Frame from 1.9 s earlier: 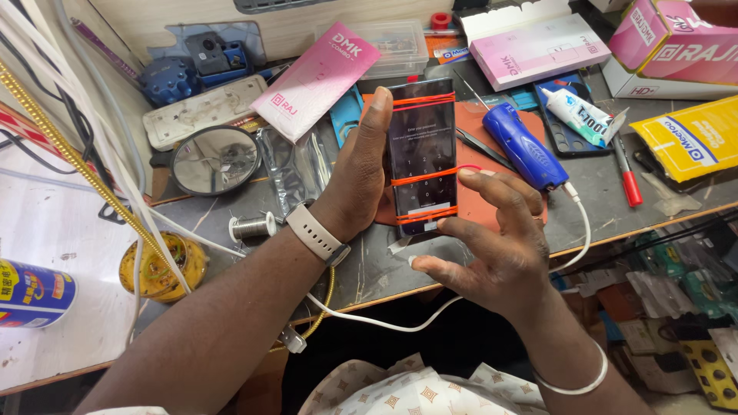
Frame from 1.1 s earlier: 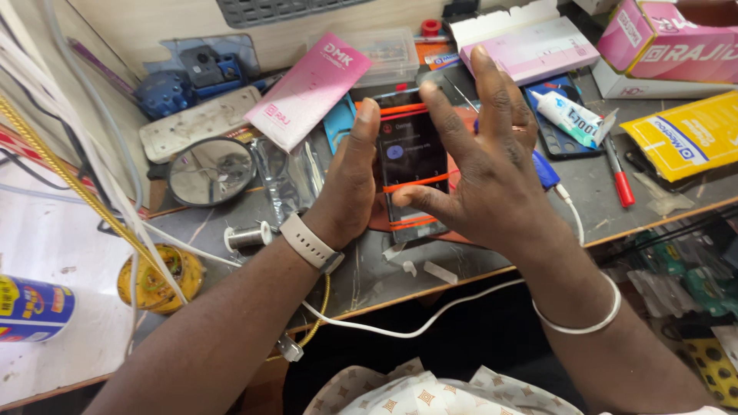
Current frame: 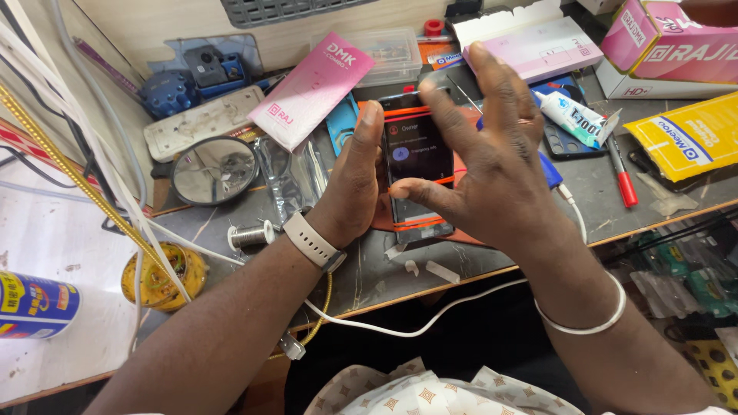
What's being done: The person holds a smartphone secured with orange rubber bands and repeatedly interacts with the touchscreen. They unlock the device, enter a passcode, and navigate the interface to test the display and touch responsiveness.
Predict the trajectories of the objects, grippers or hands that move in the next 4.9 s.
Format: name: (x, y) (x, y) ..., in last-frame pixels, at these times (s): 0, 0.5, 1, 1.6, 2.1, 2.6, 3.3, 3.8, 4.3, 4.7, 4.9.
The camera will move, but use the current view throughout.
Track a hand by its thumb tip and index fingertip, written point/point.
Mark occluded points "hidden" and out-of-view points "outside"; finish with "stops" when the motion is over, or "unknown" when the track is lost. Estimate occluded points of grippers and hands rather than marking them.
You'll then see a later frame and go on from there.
left hand: (366, 103)/(425, 111) (369, 104)/(427, 109) (372, 106)/(426, 112) (377, 105)/(429, 115) (373, 114)/(430, 121) (376, 111)/(426, 115) (373, 105)/(421, 114) (377, 110)/(424, 120) (375, 108)/(427, 130) stops
right hand: (393, 198)/(430, 90) (372, 207)/(398, 108) (406, 255)/(450, 165) (394, 218)/(428, 122) (405, 234)/(446, 177) (403, 253)/(471, 142) (409, 261)/(440, 202) (409, 294)/(437, 246) (414, 306)/(443, 256) (413, 291)/(442, 240) (411, 286)/(438, 232)

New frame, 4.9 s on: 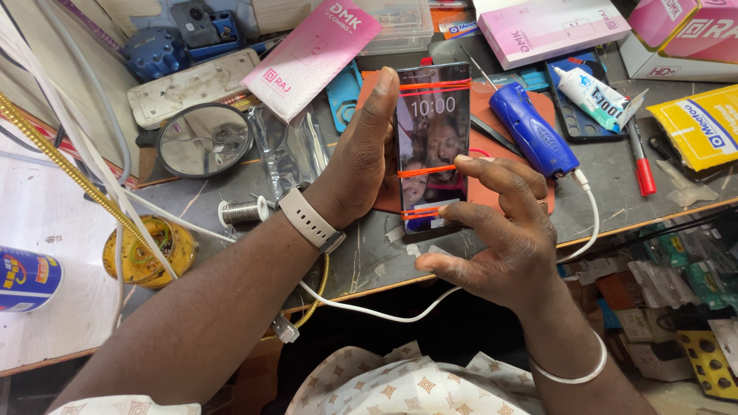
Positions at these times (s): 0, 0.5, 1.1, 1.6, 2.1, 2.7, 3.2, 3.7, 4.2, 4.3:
smartphone with orange rubber bands: (434, 149) (433, 148) (434, 153) (441, 156) (436, 156) (437, 156) (437, 153) (438, 153) (420, 131) (406, 130)
left hand: (384, 70)/(439, 98) (383, 74)/(441, 100) (386, 79)/(447, 97) (394, 79)/(451, 102) (388, 79)/(454, 93) (388, 73)/(458, 96) (398, 77)/(440, 125) (395, 77)/(447, 106) (350, 51)/(422, 74) (341, 42)/(400, 52)
right hand: (414, 272)/(445, 216) (409, 264)/(445, 194) (390, 213)/(429, 123) (412, 224)/(464, 118) (394, 213)/(432, 114) (419, 197)/(482, 97) (411, 254)/(453, 201) (406, 304)/(424, 238) (497, 163)/(427, 154) (485, 144)/(429, 162)

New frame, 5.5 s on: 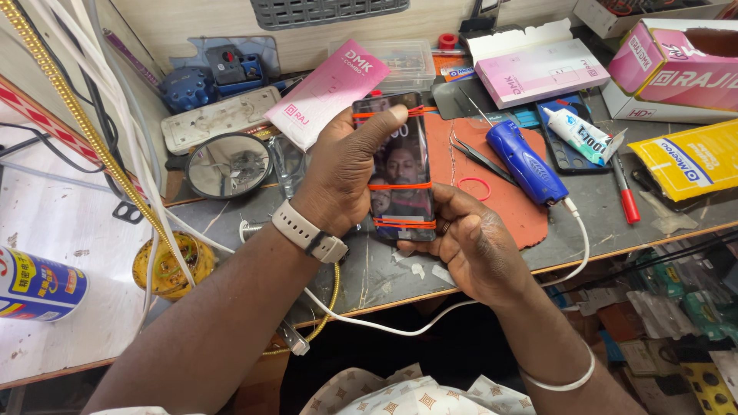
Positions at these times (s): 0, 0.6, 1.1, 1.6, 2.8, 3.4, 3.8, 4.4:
smartphone with orange rubber bands: (395, 167) (401, 168) (413, 165) (411, 166) (421, 148) (424, 154) (426, 155) (431, 156)
left hand: (399, 111)/(399, 99) (353, 84)/(379, 83) (368, 103)/(389, 101) (387, 107)/(396, 104) (380, 91)/(448, 114) (400, 127)/(437, 115) (384, 155)/(404, 110) (406, 158)/(409, 99)
right hand: (480, 223)/(411, 190) (485, 221)/(416, 191) (494, 217)/(422, 189) (491, 220)/(421, 188) (500, 104)/(457, 156) (470, 112)/(450, 103) (484, 90)/(451, 106) (473, 114)/(444, 110)

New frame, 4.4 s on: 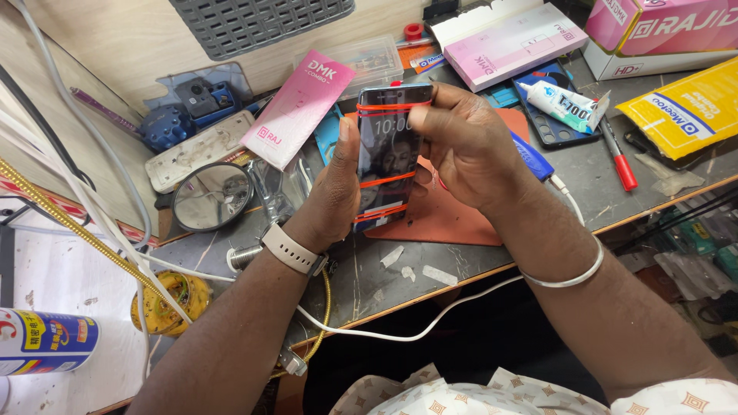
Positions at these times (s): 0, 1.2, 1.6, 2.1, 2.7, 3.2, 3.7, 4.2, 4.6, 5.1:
smartphone with orange rubber bands: (389, 159) (393, 160) (371, 151) (380, 161) (377, 160) (358, 148) (340, 139) (260, 103) (167, 81) (349, 124)
left hand: (360, 166)/(359, 105) (349, 127)/(394, 107) (311, 112)/(384, 106) (331, 125)/(407, 130) (325, 118)/(411, 126) (290, 104)/(373, 102) (263, 102)/(377, 114) (125, 59)/(304, 72) outside/(237, 33) (284, 81)/(369, 83)
right hand: (420, 110)/(394, 110) (404, 127)/(386, 114) (382, 138)/(373, 133) (408, 99)/(375, 125) (415, 102)/(376, 130) (373, 190)/(365, 122) (432, 178)/(429, 99) outside (271, 269)/(250, 242) (363, 104)/(349, 98)

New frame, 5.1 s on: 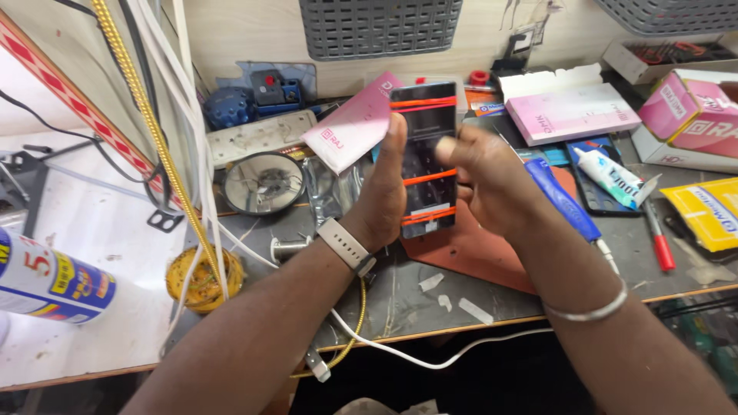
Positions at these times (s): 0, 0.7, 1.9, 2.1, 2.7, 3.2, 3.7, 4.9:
smartphone with orange rubber bands: (427, 160) (415, 166) (412, 162) (409, 159) (413, 161) (409, 158) (407, 158) (387, 146)
left hand: (387, 116)/(448, 130) (376, 131)/(421, 127) (379, 131)/(416, 118) (367, 124)/(420, 119) (381, 131)/(423, 123) (361, 120)/(420, 117) (358, 120)/(426, 128) (334, 116)/(408, 124)
right hand: (446, 147)/(429, 138) (430, 161)/(411, 144) (415, 181)/(407, 146) (428, 197)/(408, 137) (407, 185)/(404, 147) (431, 201)/(406, 134) (435, 203)/(404, 136) (413, 193)/(398, 184)

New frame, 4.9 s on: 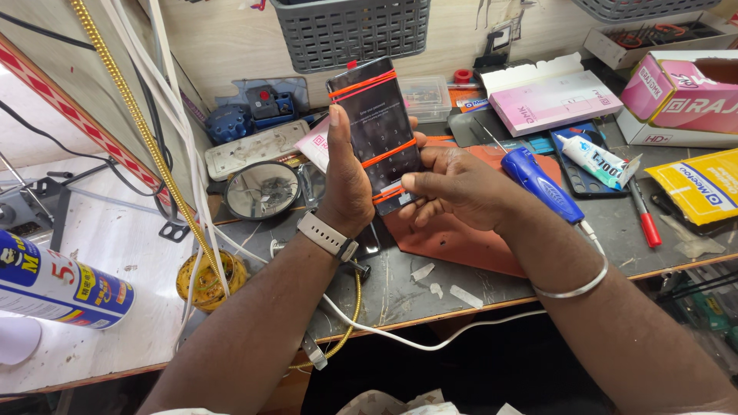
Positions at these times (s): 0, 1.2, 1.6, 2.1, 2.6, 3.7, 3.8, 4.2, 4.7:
left hand: (326, 108)/(400, 115) (323, 104)/(398, 107) (325, 103)/(400, 106) (331, 105)/(399, 105) (332, 106)/(402, 108) (346, 110)/(409, 114) (346, 110)/(409, 113) (347, 108)/(410, 114) (336, 106)/(411, 116)
right hand: (406, 183)/(392, 175) (401, 203)/(390, 178) (400, 196)/(392, 179) (400, 193)/(394, 181) (404, 201)/(392, 180) (404, 175)/(392, 160) (405, 175)/(393, 160) (406, 174)/(393, 158) (418, 165)/(390, 152)

